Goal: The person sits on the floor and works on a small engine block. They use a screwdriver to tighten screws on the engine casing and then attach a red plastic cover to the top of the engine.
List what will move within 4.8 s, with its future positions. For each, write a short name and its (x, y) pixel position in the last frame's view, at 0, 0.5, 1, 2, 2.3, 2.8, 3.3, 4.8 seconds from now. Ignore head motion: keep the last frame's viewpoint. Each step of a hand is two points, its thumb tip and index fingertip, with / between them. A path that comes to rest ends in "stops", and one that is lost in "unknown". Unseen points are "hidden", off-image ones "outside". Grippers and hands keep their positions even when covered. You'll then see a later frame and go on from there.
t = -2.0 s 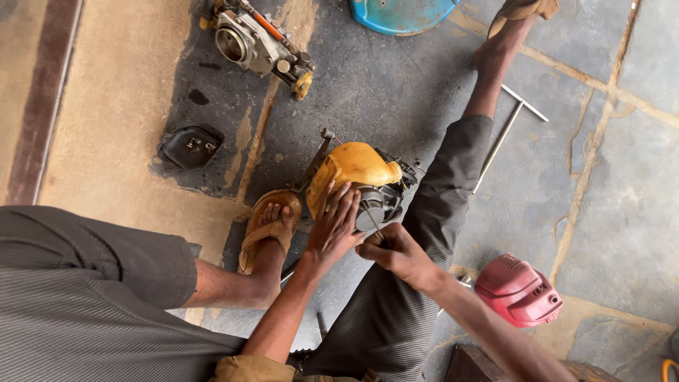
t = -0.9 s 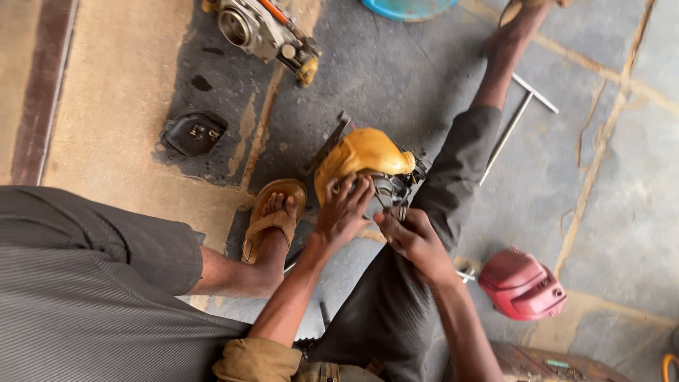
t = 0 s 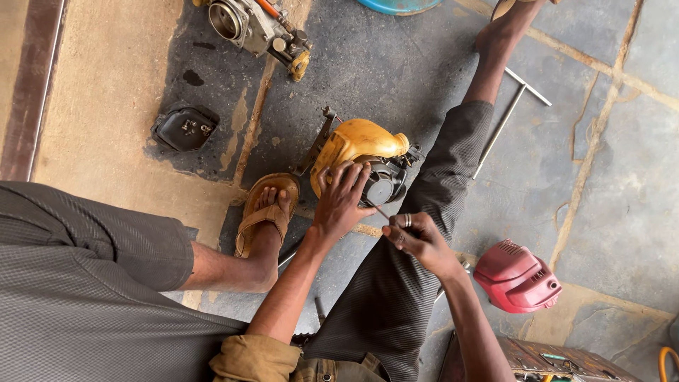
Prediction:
green-handled screwdriver: (390, 222) (381, 223) (381, 221) (374, 225) (372, 230) (414, 236) (416, 224) (408, 219)
left hand: (376, 217)/(367, 166) (377, 217)/(365, 167) (369, 218)/(367, 168) (358, 208)/(371, 168) (359, 216)/(369, 170) (370, 216)/(377, 161) stops
right hand: (386, 228)/(402, 246) (373, 256)/(390, 260) (386, 262)/(399, 260) (358, 245)/(374, 259) (355, 250)/(365, 255) (398, 256)/(407, 265) (407, 240)/(416, 252) (409, 216)/(417, 234)

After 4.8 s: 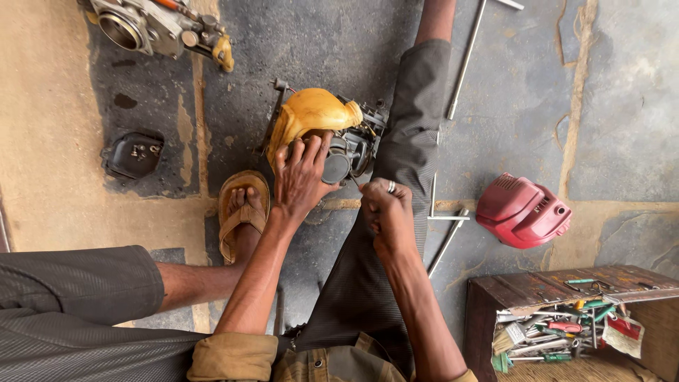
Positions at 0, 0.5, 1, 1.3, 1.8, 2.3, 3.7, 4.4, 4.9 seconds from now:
small engine with yellow fuel tank: (323, 138) (321, 135) (323, 138) (325, 133) (333, 130) (302, 122) (318, 116) (315, 120) (267, 128)
green-handled screwdriver: (362, 190) (447, 196) (429, 226) hidden hidden hidden hidden hidden hidden
red plastic engine cover: (522, 211) (522, 211) (522, 211) (522, 211) (522, 211) (522, 211) (522, 211) (519, 209) (563, 194)
left hand: (337, 191)/(326, 132) (338, 189)/(321, 132) (348, 181)/(322, 136) (337, 138)/(311, 109) (354, 126)/(331, 76) (272, 123)/(253, 105) (285, 157)/(275, 144) (280, 150)/(266, 139) (229, 130)/(218, 125)
right hand: (364, 186)/(373, 204) (438, 192)/(433, 197) (418, 221)/(428, 215) (427, 180)/(429, 174) (382, 137)/(362, 141) (336, 116)/(353, 104) (296, 134)/(297, 112) (521, 210)/(570, 208) (530, 212)/(596, 171)

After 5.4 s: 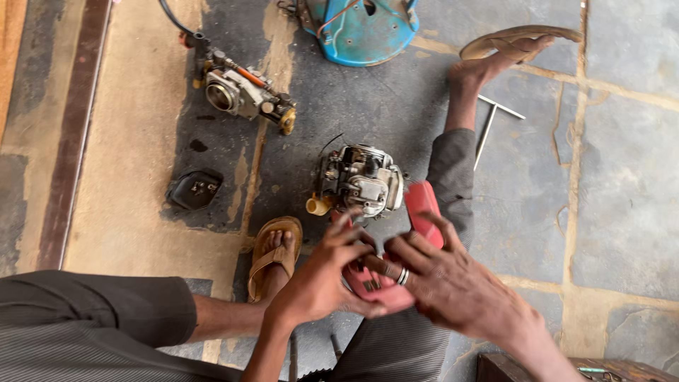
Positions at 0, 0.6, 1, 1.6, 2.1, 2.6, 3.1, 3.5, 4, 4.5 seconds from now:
red plastic engine cover: (393, 255) (376, 190) (376, 186) (372, 186) stops
left hand: (386, 316)/(385, 265) (373, 224)/(374, 213) (368, 202)/(354, 181) (355, 210)/(336, 188) (352, 207)/(337, 193) (338, 200)/(332, 195) stops
right hand: (419, 298)/(367, 259) (410, 227)/(432, 198) (402, 225)/(420, 210) (393, 224)/(411, 212) (393, 224)/(411, 211) (394, 224)/(411, 210) (407, 223)/(418, 209) (409, 212)/(412, 210) (408, 201)/(426, 184) (348, 162)/(357, 145)

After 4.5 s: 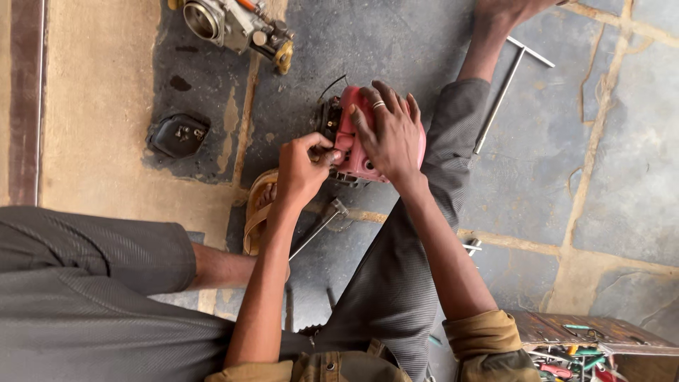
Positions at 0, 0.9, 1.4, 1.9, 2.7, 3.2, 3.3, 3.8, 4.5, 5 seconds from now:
left hand: (339, 151)/(335, 148) (351, 148)/(344, 146) (346, 153)/(341, 146) (348, 154)/(342, 149) (343, 155)/(338, 145) (341, 154)/(338, 141) (340, 152)/(337, 140) (349, 152)/(320, 156) (344, 156)/(317, 144) (345, 150)/(315, 139)
right hand: (356, 105)/(366, 86) (423, 131)/(422, 120) (420, 134)/(424, 120) (385, 90)/(388, 71) (410, 67)/(395, 68) (342, 181)/(337, 128) (341, 176)/(337, 127) (394, 96)/(393, 80) (436, 127)/(437, 116) (453, 119)/(464, 114)

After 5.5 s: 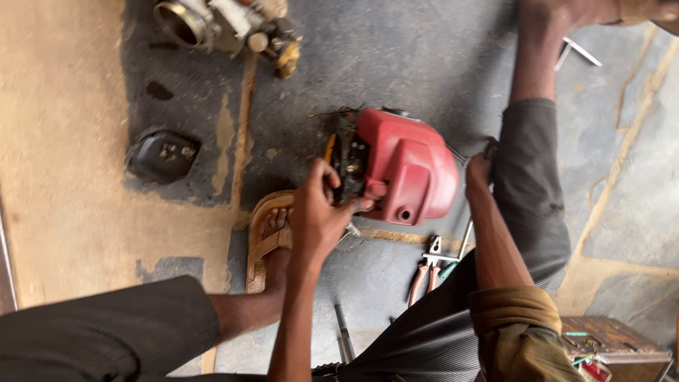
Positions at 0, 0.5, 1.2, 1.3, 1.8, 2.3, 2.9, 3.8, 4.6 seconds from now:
small engine with yellow fuel tank: (352, 161) (337, 170) (336, 174) (339, 176) (347, 181) (350, 179) (355, 157) (360, 158) (386, 267)
red plastic engine cover: (407, 167) (380, 173) (381, 180) (386, 181) (398, 189) (405, 185) (392, 163) (403, 168) (478, 303)
metal T-handle socket wrench: (466, 236) (466, 236) (466, 236) (466, 236) (466, 236) (466, 236) (466, 236) (456, 235) outside
small metal bolt: hidden hidden hidden (462, 154) (403, 219) (402, 218) (396, 210) (389, 199) (389, 199)
left hand: (374, 200)/(338, 187) (368, 202)/(327, 187) (370, 203)/(330, 189) (370, 200)/(331, 188) (369, 201)/(335, 192) (364, 198)/(336, 190) (347, 183)/(325, 170) (352, 183)/(331, 172) (507, 324)/(541, 294)
right hand: (486, 132)/(476, 135) (478, 138)/(472, 133) (465, 147)/(464, 142) (468, 156)/(467, 152) (406, 231)/(408, 223) (402, 224)/(405, 217) (392, 206)/(408, 203) (453, 250)/(459, 245) outside

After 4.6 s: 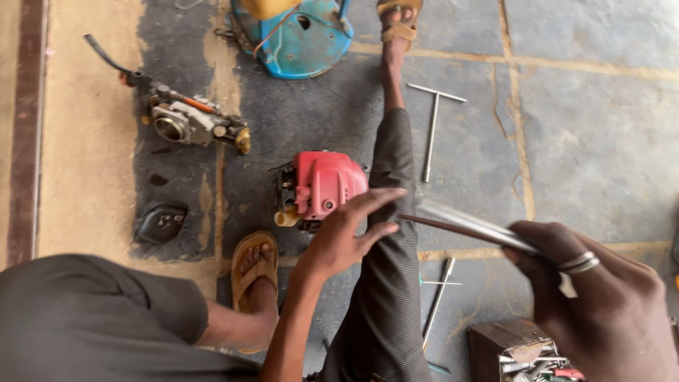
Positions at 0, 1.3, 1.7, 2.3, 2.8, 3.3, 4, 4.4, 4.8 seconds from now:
metal T-handle socket wrench: (467, 225) (365, 219) (365, 210) (358, 214) (377, 212) (372, 218) (380, 208) (377, 218) (373, 216)
left hand: (391, 223)/(396, 193) (359, 219)/(362, 206) (358, 210)/(360, 196) (356, 213)/(365, 198) (353, 214)/(365, 198) (354, 217)/(368, 200) (351, 216)/(370, 199) (355, 218)/(369, 201) (350, 222)/(368, 205)
right hand: (506, 251)/(510, 227) (412, 246)/(369, 202) (388, 220)/(412, 204) (427, 234)/(372, 208) (427, 227)/(418, 206) (438, 244)/(367, 221) (438, 248)/(383, 211) (442, 238)/(392, 204) (454, 243)/(387, 224)

